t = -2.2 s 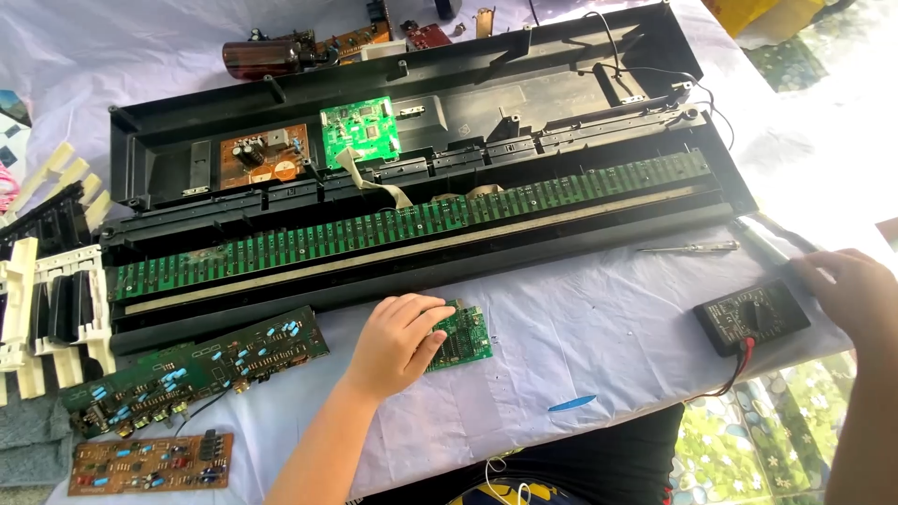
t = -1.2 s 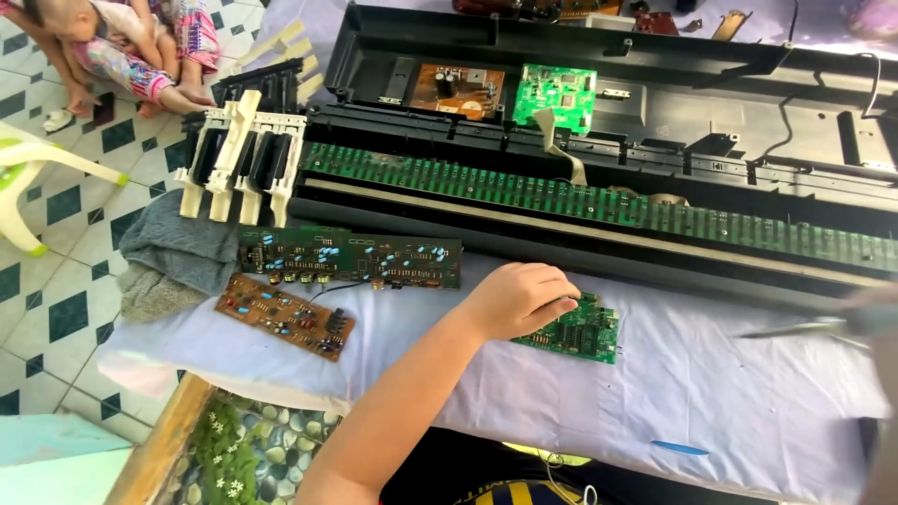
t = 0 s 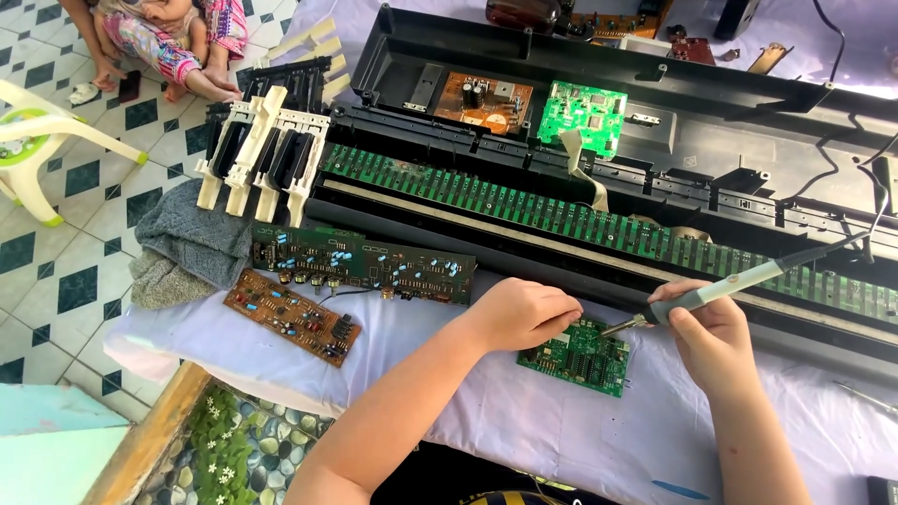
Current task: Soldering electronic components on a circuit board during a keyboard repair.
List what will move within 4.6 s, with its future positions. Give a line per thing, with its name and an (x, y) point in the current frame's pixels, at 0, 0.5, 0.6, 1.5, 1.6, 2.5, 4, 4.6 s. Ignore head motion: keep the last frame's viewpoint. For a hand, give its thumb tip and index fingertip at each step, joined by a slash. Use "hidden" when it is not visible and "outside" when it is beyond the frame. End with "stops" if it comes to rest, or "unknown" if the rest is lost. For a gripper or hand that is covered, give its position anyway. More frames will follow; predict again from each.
soldering iron with pale green handle: (716, 290) (696, 294) (697, 295) (688, 293) (688, 292) (679, 302) (682, 294) (679, 294)
left hand: (574, 316)/(576, 313) (565, 315)/(579, 307) (565, 315)/(579, 308) (567, 309)/(576, 307) (566, 306)/(573, 304) (567, 304)/(557, 307) stops
right hand: (674, 317)/(671, 292) (651, 321)/(649, 290) (650, 321)/(649, 291) (644, 308)/(644, 290) (643, 311)/(644, 290) (628, 315)/(630, 300) (634, 307)/(634, 294) (632, 306)/(633, 288)

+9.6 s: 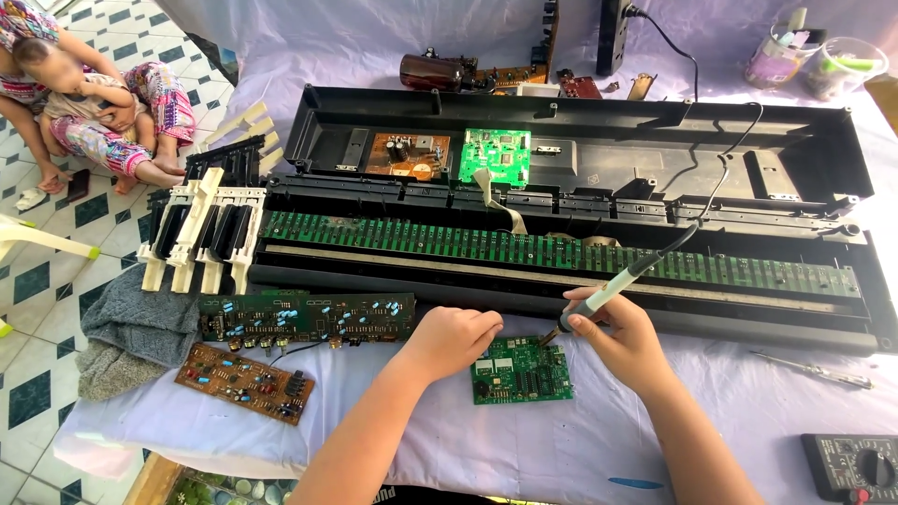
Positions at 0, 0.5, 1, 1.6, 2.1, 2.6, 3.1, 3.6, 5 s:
soldering iron with pale green handle: (599, 299) (599, 340) (608, 333) (620, 309) (619, 308) (617, 310) (631, 307) (623, 306) (621, 304)
left hand: (496, 323)/(495, 326) (497, 324)/(497, 326) (509, 366)/(499, 342) (490, 357)/(484, 352) (499, 347)/(487, 339) (499, 341)/(487, 334) (499, 340)/(487, 334) (500, 339)/(492, 329) (498, 337)/(485, 333)
right hand: (569, 318)/(567, 298) (558, 349)/(557, 336) (567, 338)/(561, 331) (583, 319)/(578, 301) (582, 316)/(578, 300) (583, 315)/(577, 303) (595, 310)/(588, 298) (591, 307)/(585, 297) (586, 307)/(582, 299)

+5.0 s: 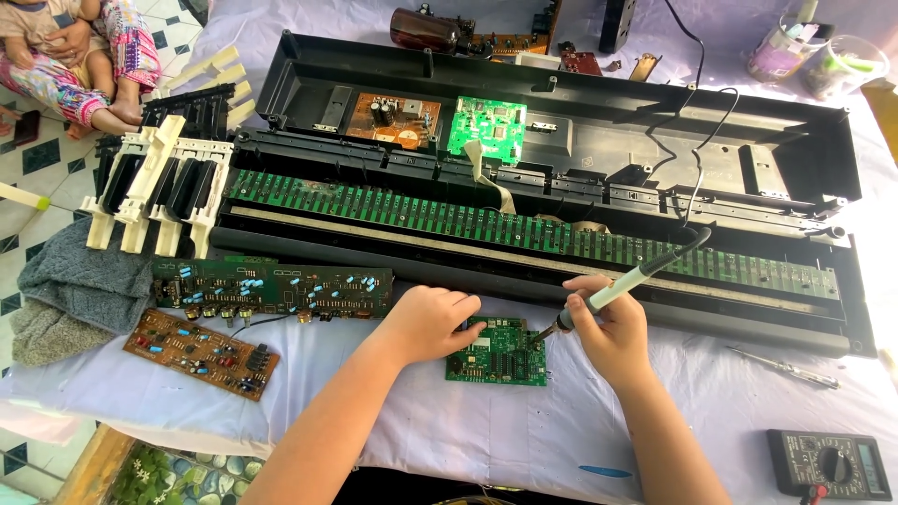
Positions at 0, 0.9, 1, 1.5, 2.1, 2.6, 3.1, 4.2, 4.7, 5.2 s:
soldering iron with pale green handle: (608, 295) (606, 304) (605, 300) (598, 307) (596, 328) (620, 312) (632, 312) (640, 309) (648, 315) (650, 322)
small green circuit board: (495, 352) (496, 363) (492, 360) (495, 358) (507, 356) (506, 362) (501, 357) (508, 373) (502, 370) (503, 368)
left hand: (480, 320)/(467, 316) (476, 328)/(460, 325) (475, 329)/(458, 325) (479, 322)/(462, 320) (489, 332)/(474, 323) (487, 331)/(472, 323) (480, 332)/(470, 322) (495, 338)/(465, 340) (480, 337)/(466, 328) (482, 337)/(469, 328)
right hand: (572, 295)/(568, 286) (572, 306)/(576, 288) (574, 305)/(577, 287) (565, 309)/(570, 287) (562, 320)/(560, 309) (587, 308)/(584, 296) (594, 310)/(583, 309) (604, 300)/(593, 310) (618, 310)/(601, 317) (623, 320)/(603, 325)

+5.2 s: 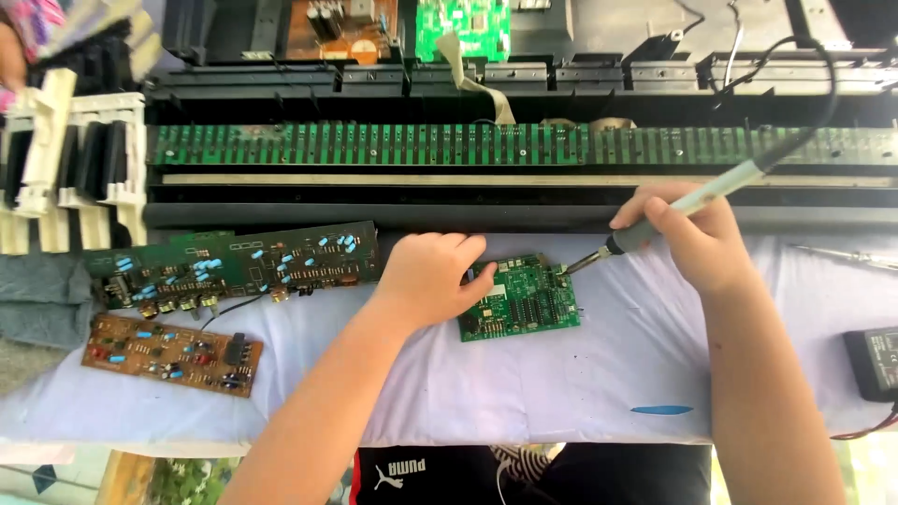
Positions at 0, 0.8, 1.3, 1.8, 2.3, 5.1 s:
soldering iron with pale green handle: (683, 208) (659, 205) (660, 223) (629, 250) (619, 250) (595, 247)
small green circuit board: (518, 297) (534, 312) (527, 318) (527, 315) (527, 314) (519, 330)
left hand: (487, 267)/(470, 260) (513, 274)/(492, 275) (502, 275)/(492, 281) (503, 275)/(498, 274) (502, 275)/(497, 274) unknown
right hand: (650, 213)/(626, 225) (620, 213)/(608, 223) (611, 227)/(608, 237) (584, 251)/(577, 271) (575, 251)/(570, 277) (547, 257)/(549, 274)

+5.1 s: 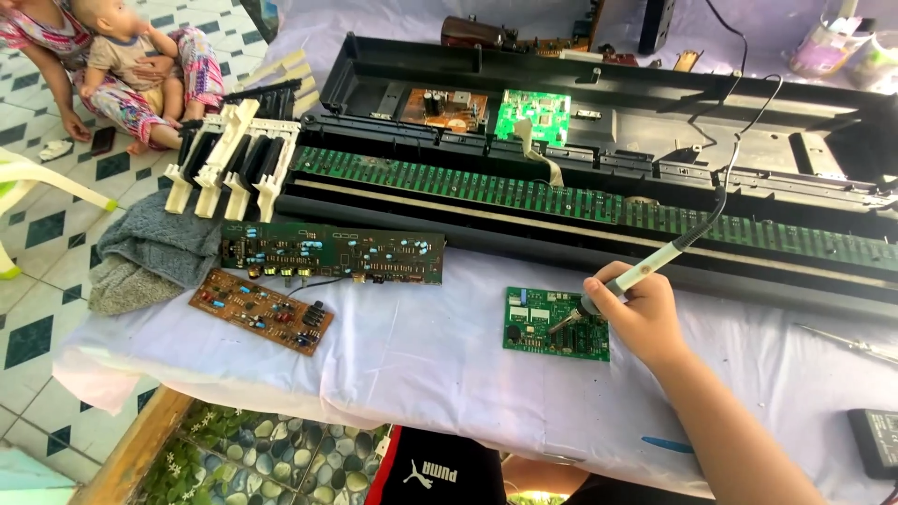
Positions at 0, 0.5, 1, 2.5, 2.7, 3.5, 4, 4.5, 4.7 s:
right hand: (589, 279)/(588, 295) (601, 265)/(594, 277) stops

